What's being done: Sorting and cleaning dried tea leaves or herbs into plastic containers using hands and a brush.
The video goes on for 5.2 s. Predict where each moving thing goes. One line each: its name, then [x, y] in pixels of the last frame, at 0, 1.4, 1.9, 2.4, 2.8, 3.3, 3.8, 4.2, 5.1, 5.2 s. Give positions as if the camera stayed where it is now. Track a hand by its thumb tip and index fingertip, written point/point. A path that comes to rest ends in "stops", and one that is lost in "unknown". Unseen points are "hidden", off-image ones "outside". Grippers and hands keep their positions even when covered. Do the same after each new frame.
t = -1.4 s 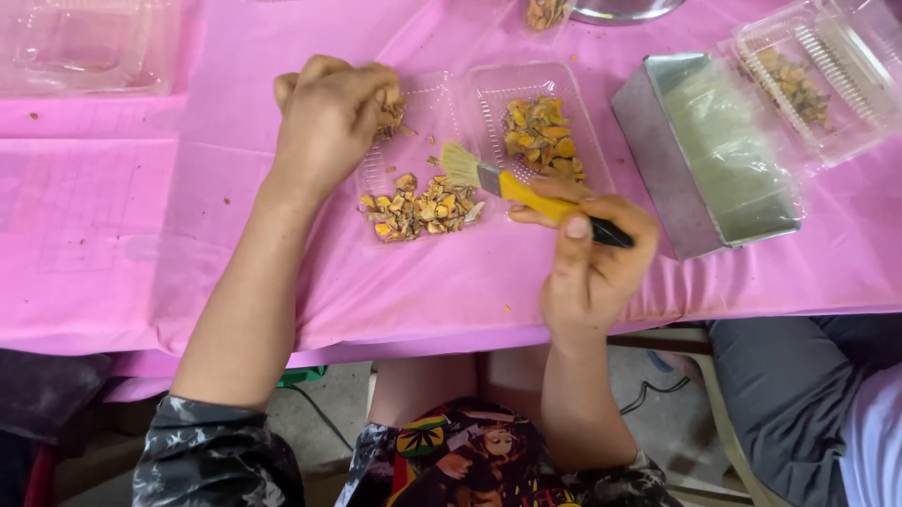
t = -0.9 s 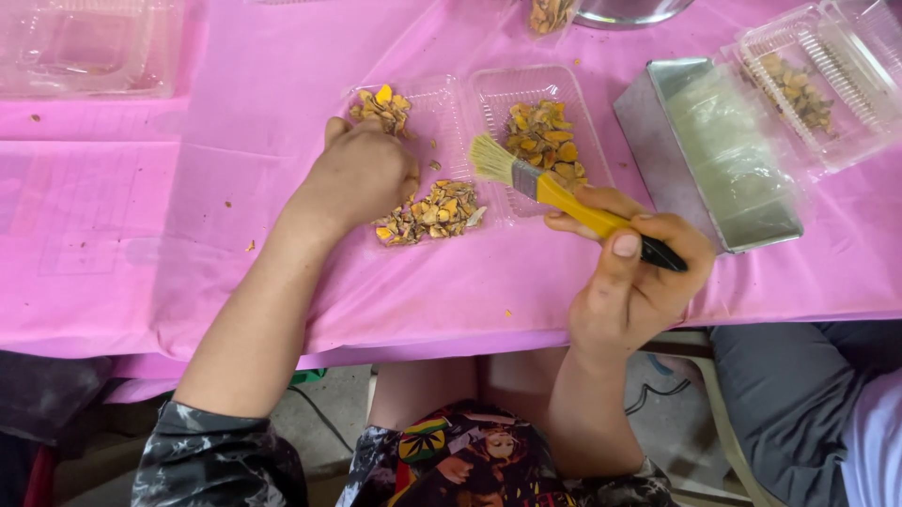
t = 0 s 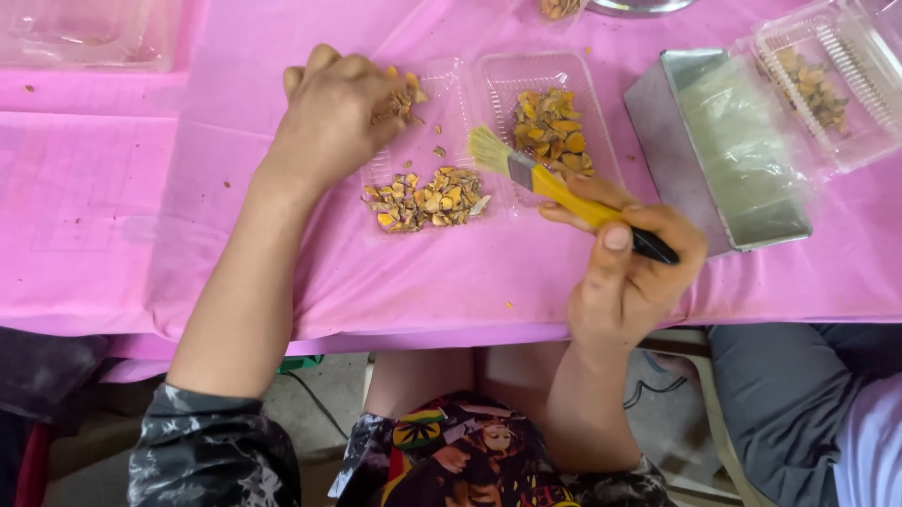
yellow and black handled brush: [571, 197] [568, 209] [600, 210] [537, 205] [557, 153] [564, 54] [573, 59] [576, 91] [548, 94] [546, 99]
dried yellow herb slice: hidden [416, 122] [470, 167] [450, 122] [420, 71] hidden hidden hidden hidden hidden
dried yellow herb slice: hidden hidden hidden hidden hidden hidden [432, 170] [443, 132] hidden hidden
left hand: [397, 123]/[406, 92] [442, 136]/[440, 118] [464, 178]/[466, 174] [456, 129]/[467, 115] [421, 81]/[423, 75] [424, 148]/[423, 115] [419, 176]/[432, 181] [434, 136]/[440, 119] [438, 165]/[447, 158] [440, 147]/[443, 137]
right hand: [615, 230]/[636, 213] [614, 241]/[633, 225] [651, 240]/[667, 225] [574, 233]/[588, 215] [594, 166]/[609, 150] [590, 39]/[595, 29] [596, 47]/[594, 40] [628, 89]/[642, 73] [571, 87]/[581, 72] [578, 92]/[582, 70]

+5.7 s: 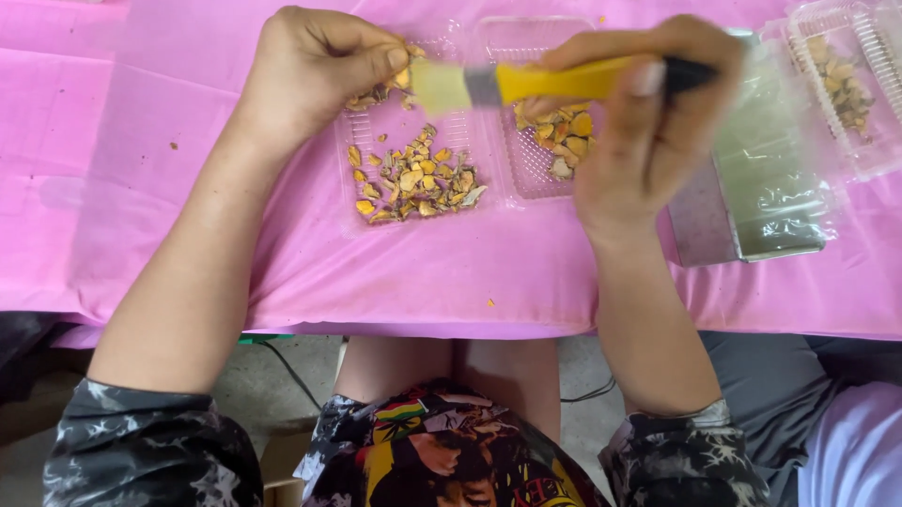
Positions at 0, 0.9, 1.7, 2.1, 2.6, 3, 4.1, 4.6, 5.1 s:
yellow and black handled brush: [561, 82] [552, 62] [528, 53] [519, 59] [528, 60] [523, 62] [577, 71] [586, 56] [582, 62]
left hand: [408, 57]/[411, 49] [398, 113]/[364, 107] [374, 133]/[382, 142] [388, 179]/[362, 170] [402, 181]/[384, 180] [416, 163]/[421, 172] [360, 55]/[336, 79] [453, 190]/[441, 145] [456, 147]/[460, 146]
right hand: [650, 63]/[649, 47] [614, 36]/[614, 18] [573, 26]/[574, 17] [574, 34]/[576, 6] [579, 31]/[582, 20] [584, 36]/[577, 33] [680, 38]/[703, 9] [693, 14]/outside [686, 23]/outside

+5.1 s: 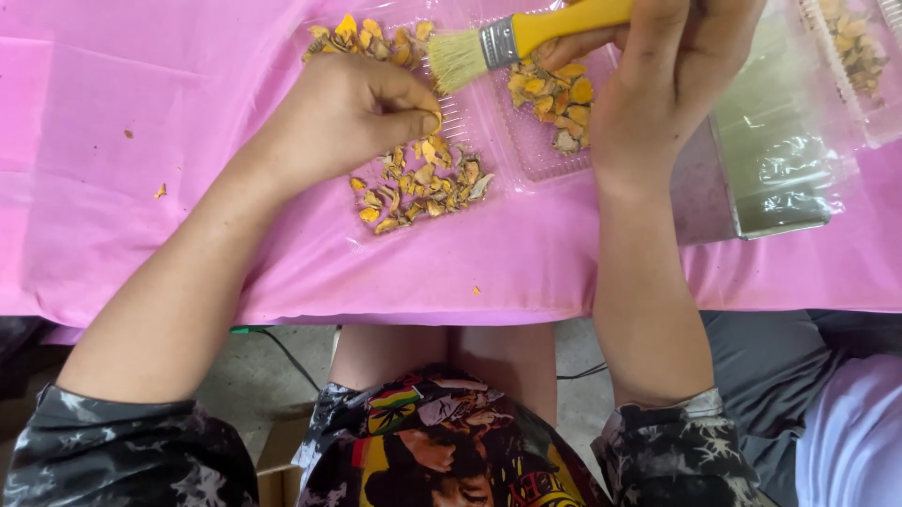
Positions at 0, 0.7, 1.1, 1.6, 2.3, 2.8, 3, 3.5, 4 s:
yellow and black handled brush: [564, 23] [562, 23] [567, 17] [567, 28] [556, 25] [551, 33] [551, 31] [552, 30] [535, 15]
dried yellow herb slice: [435, 127] [431, 101] [376, 8] hidden hidden hidden hidden hidden hidden
small dried orange herb slice: hidden hidden hidden hidden hidden [395, 110] [400, 77] [401, 70] [392, 29]
left hand: [434, 125]/[439, 124] [425, 101]/[434, 96] [386, 18]/[357, 25] [325, 5]/[310, 13] [353, 60]/[338, 36] [373, 112]/[363, 122] [379, 87]/[395, 87] [384, 86]/[397, 87] [394, 36]/[395, 37]

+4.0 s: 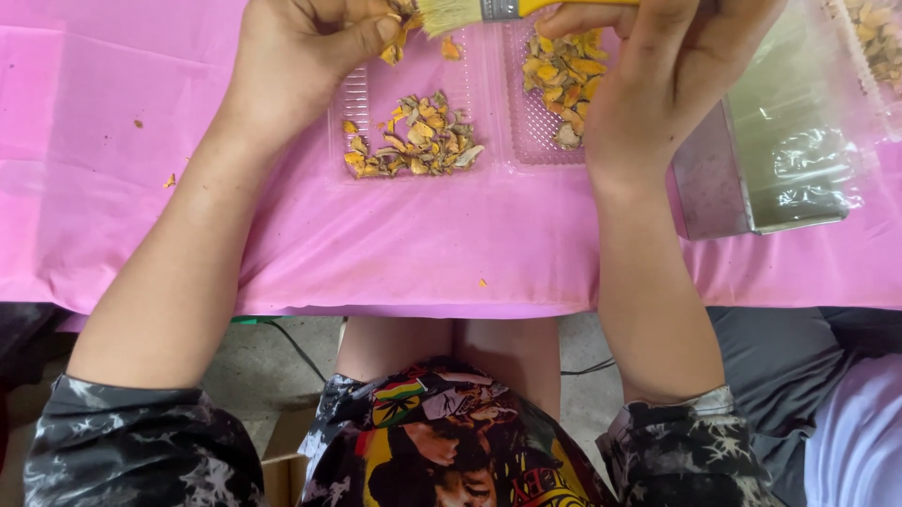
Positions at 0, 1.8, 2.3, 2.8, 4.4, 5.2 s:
yellow and black handled brush: [543, 3] [549, 15] [512, 34] [571, 8] [573, 2] [558, 7]
left hand: [399, 25]/[400, 26] [374, 114]/[379, 106] [374, 31]/[370, 45] [364, 33]/[364, 44] [336, 44]/[346, 24] [340, 109]/[352, 118]
right hand: outside outside [570, 1]/outside outside outside outside

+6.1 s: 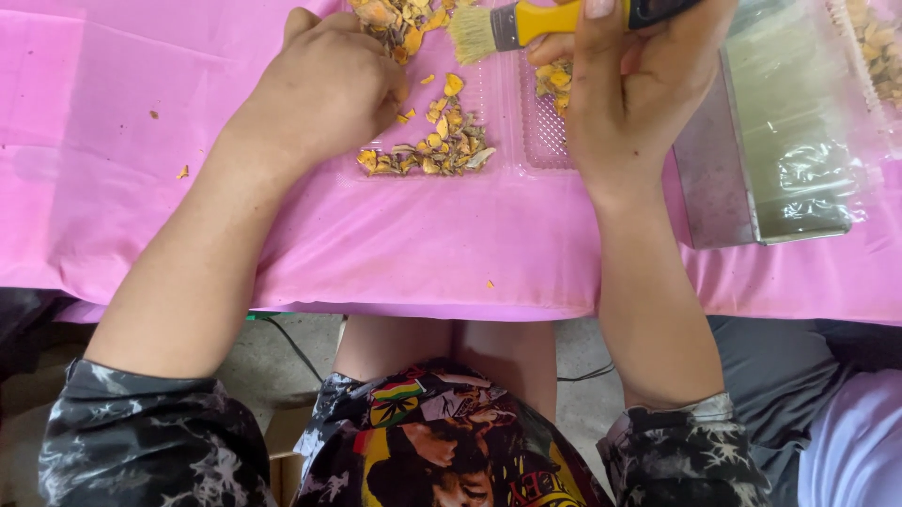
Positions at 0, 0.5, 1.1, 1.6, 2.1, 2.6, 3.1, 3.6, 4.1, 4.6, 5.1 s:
yellow and black handled brush: [575, 17] [575, 18] [567, 18] [539, 37] outside outside [605, 4] outside outside [590, 22] [593, 13]
dried yellow herb slice: [454, 86] [454, 86] [454, 86] [454, 86] [454, 86] [455, 77] [436, 11] hidden hidden hidden hidden
curled dried orange herb piece: hidden hidden hidden hidden hidden hidden hidden hidden [448, 26] [354, 232] [354, 232]
left hand: [402, 96]/[374, 117] [383, 104]/[370, 107] [432, 92]/[382, 111] outside unknown
right hand: outside outside outside [576, 27]/[593, 3] outside outside outside outside outside outside outside

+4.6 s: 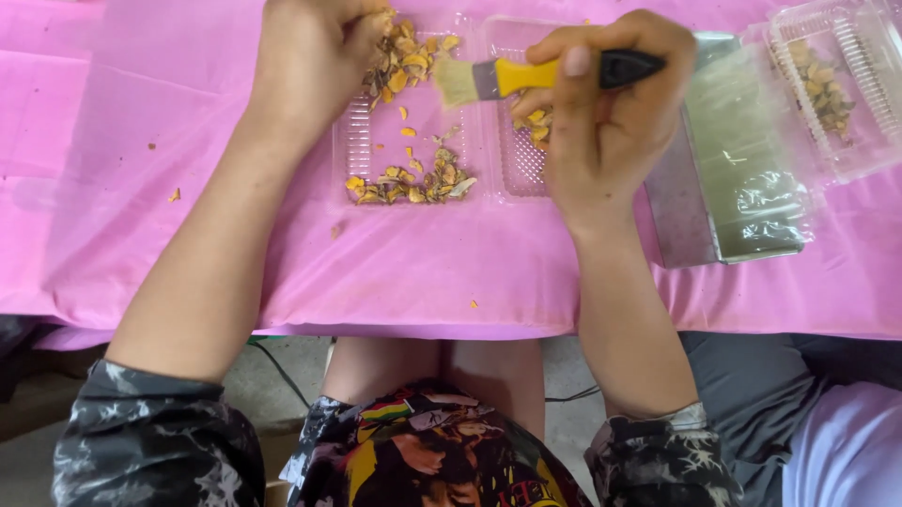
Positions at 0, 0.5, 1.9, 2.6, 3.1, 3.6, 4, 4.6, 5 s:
yellow and black handled brush: [550, 75] [551, 67] [548, 88] [552, 74] [549, 74] [532, 83] [527, 89] [584, 53] [572, 58]
dried brownish herb piece: hidden hidden hidden [389, 177] [402, 162] [404, 72] [396, 15] hidden hidden
left hand: [372, 30]/[374, 44] [398, 194]/[386, 190] [378, 35]/[365, 50] [333, 152]/[339, 160] [379, 163]/[366, 165] [386, 87]/[382, 104] [389, 25]/[383, 44] [443, 198]/[427, 161] [430, 119]/[424, 128]
right hand: [577, 49]/[601, 38] [582, 45]/[600, 39] [577, 60]/[590, 49] [580, 50]/[602, 41] [577, 47]/[595, 40] [587, 51]/[609, 42] [563, 58]/[580, 45] [621, 27]/[639, 20] [622, 31]/[638, 25]

